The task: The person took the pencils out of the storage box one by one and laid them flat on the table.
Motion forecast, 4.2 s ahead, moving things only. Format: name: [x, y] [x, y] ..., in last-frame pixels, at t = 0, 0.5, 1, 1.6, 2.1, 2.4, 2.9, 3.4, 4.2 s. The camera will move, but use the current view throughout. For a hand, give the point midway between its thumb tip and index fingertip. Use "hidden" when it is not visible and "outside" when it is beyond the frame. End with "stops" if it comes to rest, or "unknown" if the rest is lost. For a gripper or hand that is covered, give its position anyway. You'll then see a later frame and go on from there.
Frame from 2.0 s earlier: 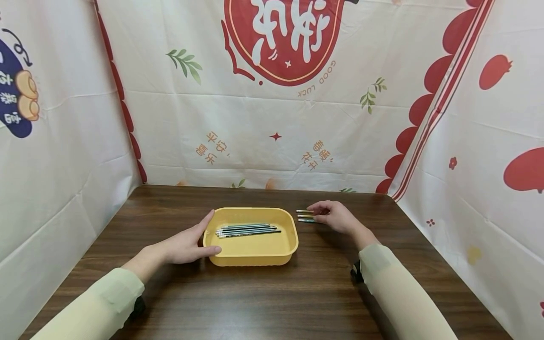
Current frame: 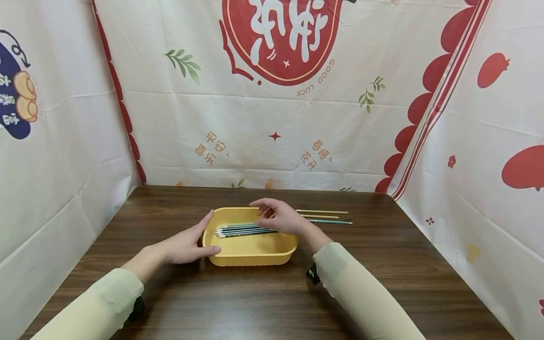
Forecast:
right hand: [261, 215] [251, 220] [246, 224] [249, 230] [251, 235] [251, 236] [249, 240] [251, 239] [248, 234]

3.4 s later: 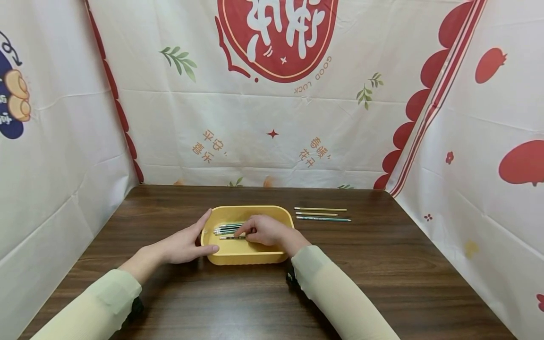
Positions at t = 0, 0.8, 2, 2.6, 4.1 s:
dark blue pencil: [246, 237] [244, 231] [279, 214] [303, 210] [327, 225]
right hand: [249, 237] [246, 233] [280, 214] [307, 209] [326, 224]

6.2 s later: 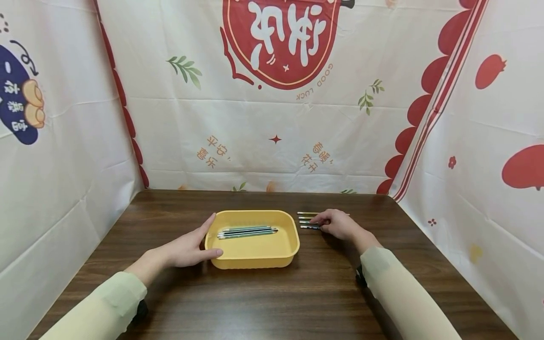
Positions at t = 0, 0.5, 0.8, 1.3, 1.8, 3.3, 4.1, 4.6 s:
right hand: [325, 225] [315, 219] [308, 216] [292, 212] [273, 218] [249, 227] [253, 236] [251, 241]

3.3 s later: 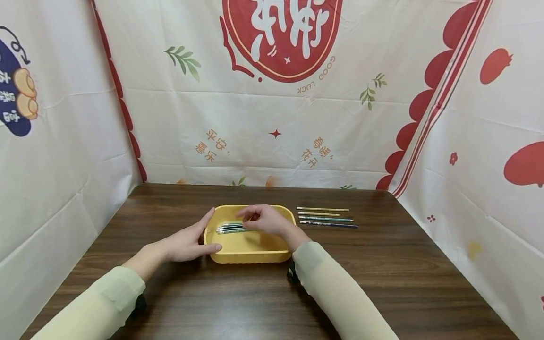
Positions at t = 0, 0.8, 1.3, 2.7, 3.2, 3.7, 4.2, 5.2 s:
dark green pencil: [240, 230] [243, 232] [246, 234] [246, 229] [256, 221] [281, 215] [302, 216] [329, 226]
right hand: [248, 222] [252, 231] [251, 236] [248, 231] [255, 224] [280, 216] [302, 218] [333, 226]

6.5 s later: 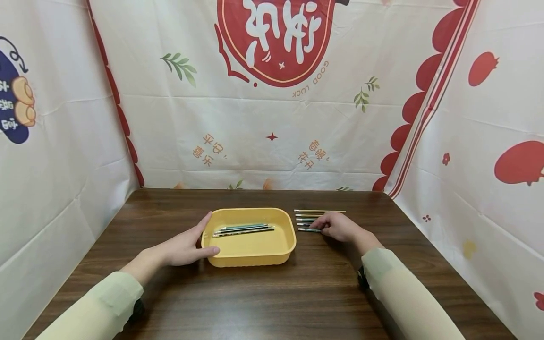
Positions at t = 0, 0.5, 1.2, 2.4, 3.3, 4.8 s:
right hand: [325, 230] [325, 229] [322, 225] [287, 215] [261, 224] [250, 231]

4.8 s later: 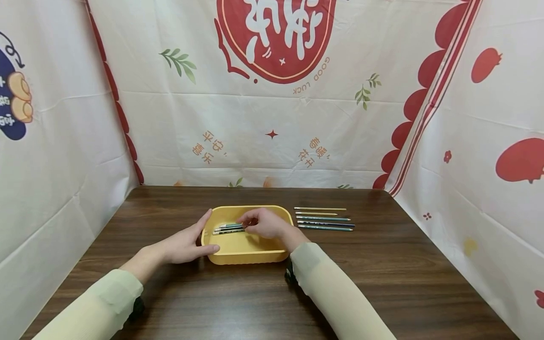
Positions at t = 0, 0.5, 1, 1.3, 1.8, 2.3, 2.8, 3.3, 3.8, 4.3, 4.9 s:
black pencil: [239, 231] [239, 231] [242, 233] [244, 235] [246, 235] [246, 235] [246, 235] [246, 232] [247, 226] [258, 215] [286, 220]
right hand: [250, 228] [250, 231] [249, 234] [249, 235] [250, 235] [250, 235] [251, 235] [249, 234] [250, 226] [262, 216] [291, 221]

